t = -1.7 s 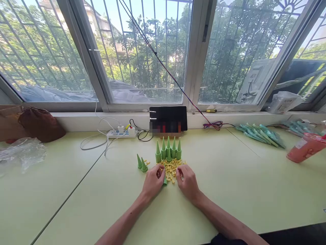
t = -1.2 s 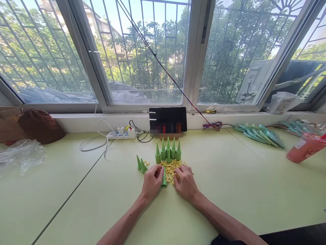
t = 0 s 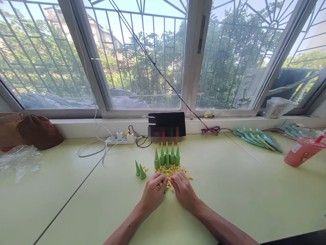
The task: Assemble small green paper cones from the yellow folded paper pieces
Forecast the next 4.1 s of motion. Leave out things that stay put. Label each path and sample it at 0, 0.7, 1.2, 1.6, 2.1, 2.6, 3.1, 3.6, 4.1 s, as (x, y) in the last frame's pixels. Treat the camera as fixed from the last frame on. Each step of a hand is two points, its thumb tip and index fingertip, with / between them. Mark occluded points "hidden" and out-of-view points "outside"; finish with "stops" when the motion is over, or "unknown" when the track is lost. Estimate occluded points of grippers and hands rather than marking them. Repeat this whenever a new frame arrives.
green cone: (162, 188) (162, 188) (162, 188) (162, 188) (163, 182) (163, 182) (162, 178) stops
left hand: (167, 178)/(167, 185) (167, 178)/(168, 185) (165, 178)/(167, 185) (165, 176)/(165, 183) (167, 180)/(167, 185) (167, 181)/(168, 182) (167, 179)/(169, 176) stops
right hand: (173, 180)/(170, 184) (173, 181)/(169, 183) (172, 181)/(168, 182) (176, 177)/(172, 177) (176, 176)/(173, 177) (176, 177)/(172, 177) (173, 180)/(167, 180) stops

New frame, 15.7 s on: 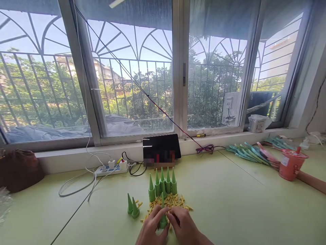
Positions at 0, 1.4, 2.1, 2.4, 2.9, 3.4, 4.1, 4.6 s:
right hand: (168, 213)/(170, 223) (169, 214)/(167, 220) (168, 213)/(172, 223) (168, 212)/(173, 225) (169, 215)/(167, 218) (169, 215)/(169, 222) (168, 214)/(169, 224) (168, 215)/(170, 226)

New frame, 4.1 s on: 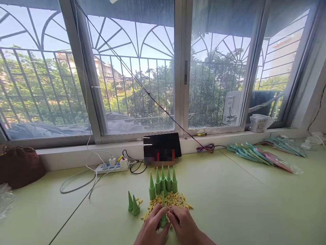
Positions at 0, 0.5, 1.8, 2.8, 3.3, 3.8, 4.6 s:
left hand: (169, 220)/(171, 210) (169, 219)/(171, 213) (166, 212)/(161, 194) (168, 214)/(171, 214) (168, 215)/(171, 214) (166, 211)/(168, 209) (169, 215)/(169, 218)
right hand: (168, 212)/(169, 222) (168, 213)/(170, 223) (169, 211)/(169, 218) (174, 216)/(171, 223) (174, 215)/(171, 221) (172, 213)/(170, 213) (172, 214)/(169, 217)

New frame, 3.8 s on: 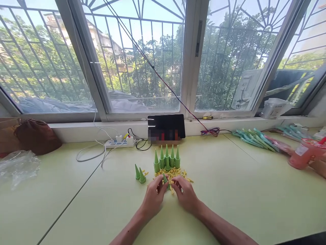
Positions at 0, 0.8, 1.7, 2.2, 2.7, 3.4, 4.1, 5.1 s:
left hand: (167, 182)/(169, 180) (170, 185)/(169, 187) (172, 185)/(170, 188) (171, 185)/(171, 182) (171, 185)/(169, 182) (170, 182)/(169, 181) (170, 183)/(167, 180) (171, 182)/(170, 181)
right hand: (173, 184)/(171, 183) (172, 184)/(170, 186) (172, 184)/(172, 190) (172, 184)/(171, 190) (171, 185)/(169, 191) (170, 185)/(168, 185) (169, 182)/(168, 188) (171, 182)/(169, 183)

